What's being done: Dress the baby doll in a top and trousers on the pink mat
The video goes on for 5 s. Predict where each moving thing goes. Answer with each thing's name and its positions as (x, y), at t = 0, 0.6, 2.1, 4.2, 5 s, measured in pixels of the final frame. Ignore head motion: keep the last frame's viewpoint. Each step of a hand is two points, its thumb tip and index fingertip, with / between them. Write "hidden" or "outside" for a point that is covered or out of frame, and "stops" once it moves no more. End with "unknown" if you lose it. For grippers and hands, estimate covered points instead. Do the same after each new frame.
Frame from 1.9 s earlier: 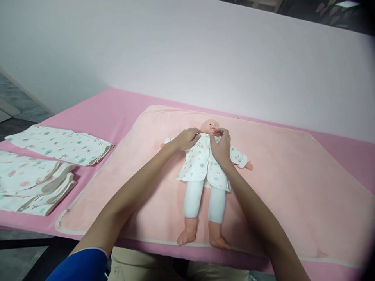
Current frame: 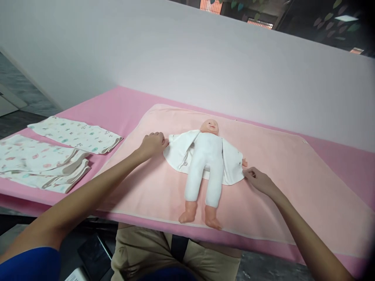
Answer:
white patterned baby top: (206, 155) (207, 154) (193, 156) stops
white patterned baby trousers: (76, 134) (76, 134) (76, 134) (230, 136) (234, 127)
left hand: (169, 140)/(165, 142) (196, 128)/(192, 132) (142, 136)/(132, 129) unknown
right hand: (243, 170)/(246, 175) (225, 137)/(226, 140) (234, 188)/(233, 180) (267, 121)/(257, 126) unknown

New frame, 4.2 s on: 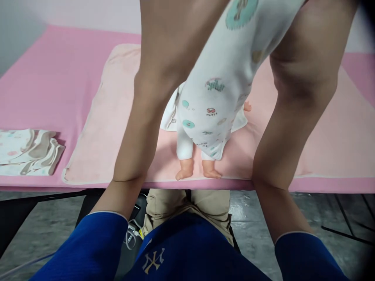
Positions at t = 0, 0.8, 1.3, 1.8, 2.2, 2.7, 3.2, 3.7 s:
white patterned baby trousers: (226, 74) (231, 55) (235, 40) (256, 62) (258, 84) (229, 69) (244, 61) (242, 62)

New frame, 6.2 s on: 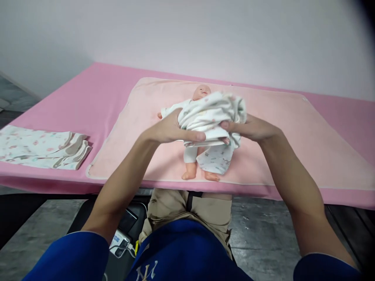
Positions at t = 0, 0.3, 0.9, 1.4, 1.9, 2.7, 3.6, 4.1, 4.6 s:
white patterned baby trousers: (212, 123) (203, 157) (194, 177) (196, 165) (200, 160) (201, 154) (203, 150) stops
left hand: (205, 138)/(208, 120) (202, 164)/(201, 154) (181, 177)/(182, 177) (181, 161)/(181, 164) (191, 154)/(192, 143) (202, 146)/(206, 146) (212, 138)/(209, 138) (209, 137)/(211, 137) (206, 142)/(209, 140)
right hand: (222, 131)/(211, 129) (208, 159)/(203, 148) (198, 171)/(199, 162) (200, 162)/(203, 163) (208, 149)/(214, 145) (216, 145)/(210, 145) (212, 140)/(205, 139) (215, 141)/(208, 142) (215, 143)/(208, 142)

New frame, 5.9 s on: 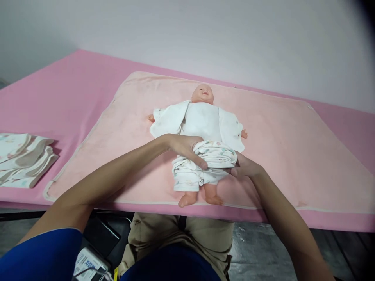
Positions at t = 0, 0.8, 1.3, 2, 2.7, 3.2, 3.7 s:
white patterned baby trousers: (205, 164) (198, 186) (202, 190) (204, 192) (203, 183) (206, 181) (202, 167)
left hand: (202, 174)/(207, 169) (201, 180)/(210, 175) (203, 184)/(219, 187) (205, 186)/(216, 180) (208, 182)/(230, 180) (207, 183)/(208, 170) (197, 141)/(187, 146)
right hand: (229, 175)/(217, 170) (207, 201)/(212, 200) (213, 203)/(215, 199) (223, 200)/(224, 196) (223, 192)/(222, 186) (229, 193)/(230, 183) (223, 147)/(224, 154)

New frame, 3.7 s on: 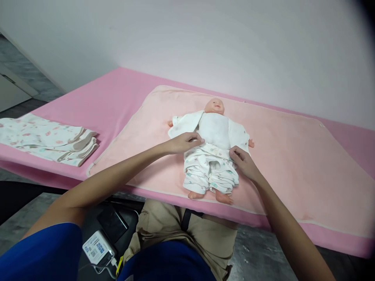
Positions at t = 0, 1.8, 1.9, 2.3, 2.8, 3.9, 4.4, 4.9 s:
white patterned baby trousers: (210, 166) (210, 157) (210, 155) (214, 152) (212, 151) (210, 154) (212, 150) (212, 159)
left hand: (208, 143)/(199, 147) (205, 118)/(198, 128) (203, 119)/(200, 128) (204, 116)/(207, 126) (210, 111)/(207, 116) (182, 203)/(184, 197) (210, 185)/(209, 183) (198, 197)/(197, 196)
right hand: (230, 151)/(231, 158) (228, 124)/(228, 136) (231, 127)/(220, 134) (233, 123)/(231, 132) (225, 115)/(228, 119) (212, 202)/(218, 196) (224, 198)/(230, 199) (242, 215)/(241, 210)

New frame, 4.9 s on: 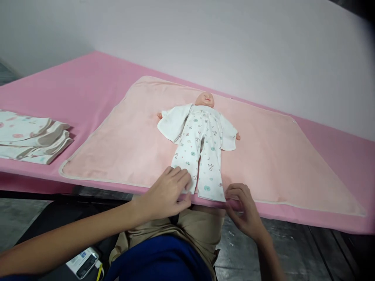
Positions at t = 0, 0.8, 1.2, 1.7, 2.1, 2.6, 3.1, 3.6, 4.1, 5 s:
white patterned baby trousers: (200, 152) (200, 157) (200, 156) (199, 159) (199, 159) (199, 159) (195, 164) stops
left hand: (187, 189)/(186, 187) (184, 140)/(183, 141) (189, 142)/(192, 135) (179, 131)/(175, 129) (172, 117)/(165, 122) (178, 141)/(177, 136) (185, 141)/(181, 144) (180, 141)/(177, 147) (175, 144)/(173, 144) (202, 127)/(196, 128)
right hand: (228, 203)/(227, 198) (219, 150)/(220, 150) (217, 153)/(222, 155) (229, 142)/(234, 147) (235, 135)/(242, 143) (220, 150)/(223, 146) (210, 149)/(210, 143) (219, 150)/(220, 158) (223, 152)/(223, 156) (208, 125)/(217, 129)

